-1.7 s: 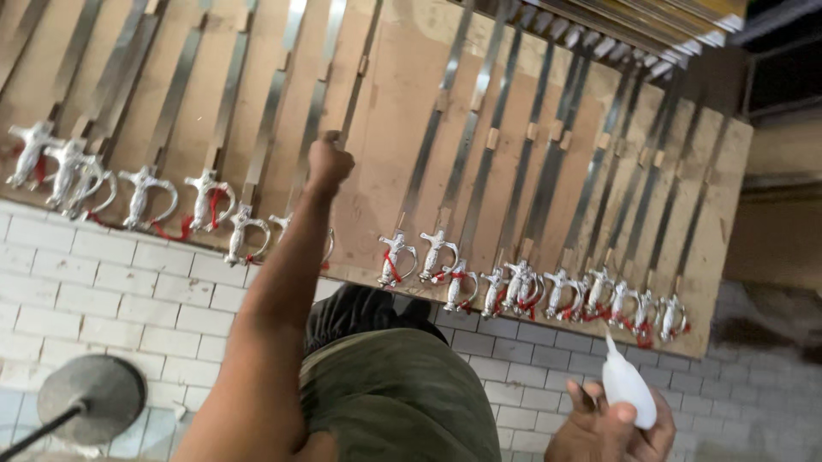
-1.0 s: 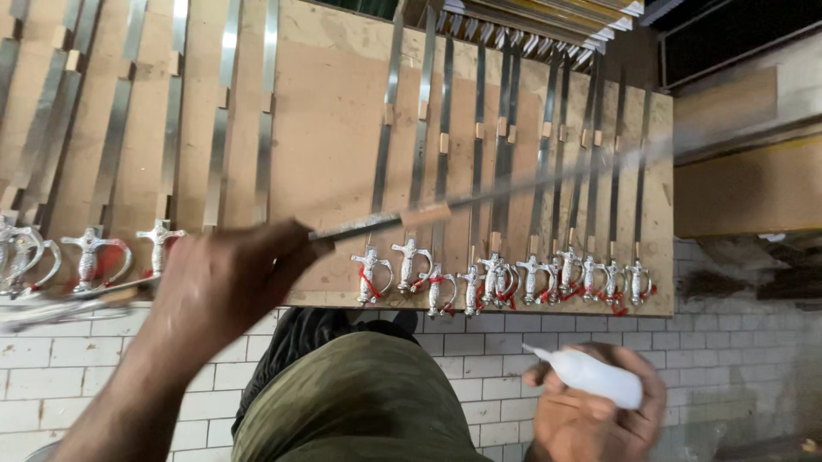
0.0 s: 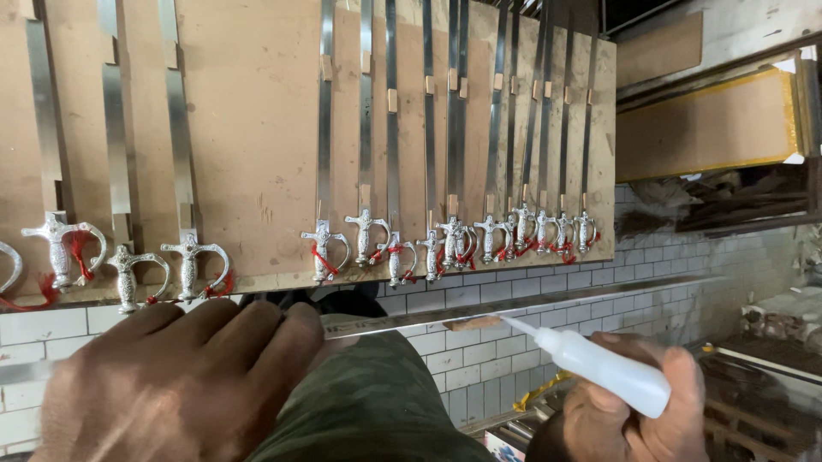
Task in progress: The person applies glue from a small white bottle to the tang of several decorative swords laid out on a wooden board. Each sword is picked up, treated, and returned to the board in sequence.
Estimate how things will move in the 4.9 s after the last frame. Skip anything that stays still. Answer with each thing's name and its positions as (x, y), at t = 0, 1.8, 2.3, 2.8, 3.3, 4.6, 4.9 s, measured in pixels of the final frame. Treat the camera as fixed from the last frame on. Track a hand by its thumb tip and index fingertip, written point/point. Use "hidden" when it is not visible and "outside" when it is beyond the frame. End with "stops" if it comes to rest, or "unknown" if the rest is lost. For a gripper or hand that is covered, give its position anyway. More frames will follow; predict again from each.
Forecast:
small white glue bottle: (606, 370) hidden (438, 395) (435, 403) (552, 355) (599, 346) (565, 359)
sword with ornate silver hilt: (327, 331) (261, 359) (290, 361) (280, 356) (271, 358) (400, 225) (385, 323)
left hand: (304, 355)/(278, 342) (330, 368)/(277, 346) (306, 360)/(269, 393) (294, 371)/(241, 388) (299, 381)/(241, 350) (347, 305)/(377, 260) (308, 361)/(328, 346)

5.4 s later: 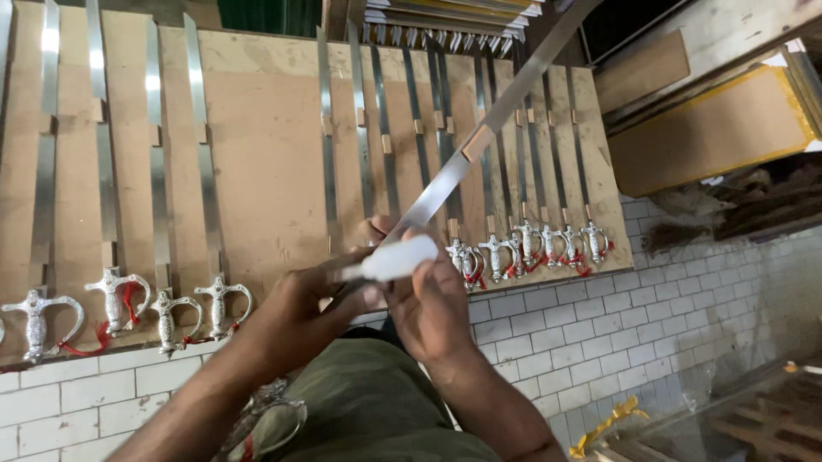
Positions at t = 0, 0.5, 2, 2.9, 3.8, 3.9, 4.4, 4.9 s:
small white glue bottle: (398, 259) (493, 217) (530, 314) (526, 320) (564, 317) (552, 326) (553, 352) (554, 310)
sword with ornate silver hilt: (434, 195) (476, 189) (348, 207) (450, 141) (468, 146) (479, 138) (497, 126) (286, 129)
left hand: (363, 300)/(368, 267) (337, 374)/(355, 343) (354, 369)/(385, 316) (361, 353)/(402, 341) (366, 366)/(408, 348) (364, 372)/(406, 361) (359, 375)/(399, 362) (295, 234)/(309, 227)
right hand: (434, 264)/(409, 237) (521, 232)/(496, 206) (530, 324)/(583, 273) (541, 346)/(565, 289) (573, 342)/(606, 287) (562, 353)/(619, 297) (566, 368)/(611, 316) (577, 325)/(572, 296)

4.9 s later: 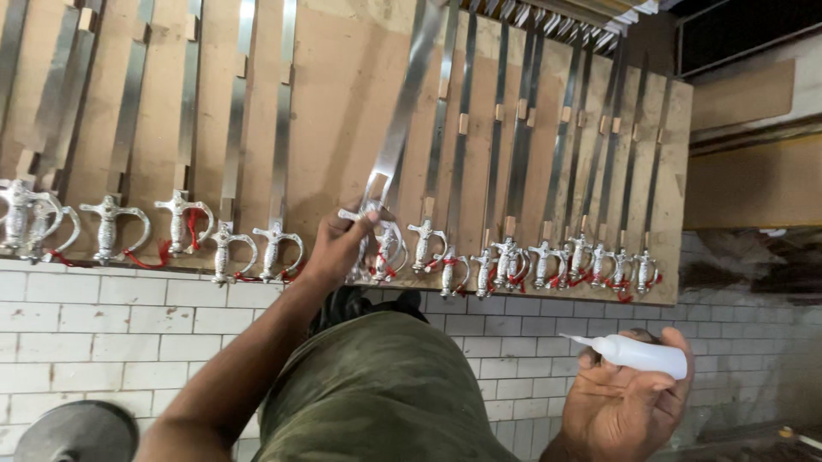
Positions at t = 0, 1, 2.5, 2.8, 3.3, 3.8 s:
small white glue bottle: (640, 355) (611, 327) (537, 327) (579, 315) (589, 338) (615, 342)
sword with ornate silver hilt: (406, 103) (345, 115) stops
sword with ornate silver hilt: (283, 113) (275, 117) (383, 262) (334, 262) (560, 179) (600, 191)
left hand: (380, 209)/(393, 204) (284, 228)/(263, 212) (373, 386)/(408, 338) (382, 385)/(417, 322) (424, 365)/(462, 305) (426, 371)/(463, 318)
right hand: (667, 380)/(661, 346) (638, 351)/(623, 321) (545, 355)/(575, 298) (590, 341)/(623, 287) (618, 371)/(629, 310) (632, 375)/(667, 315)

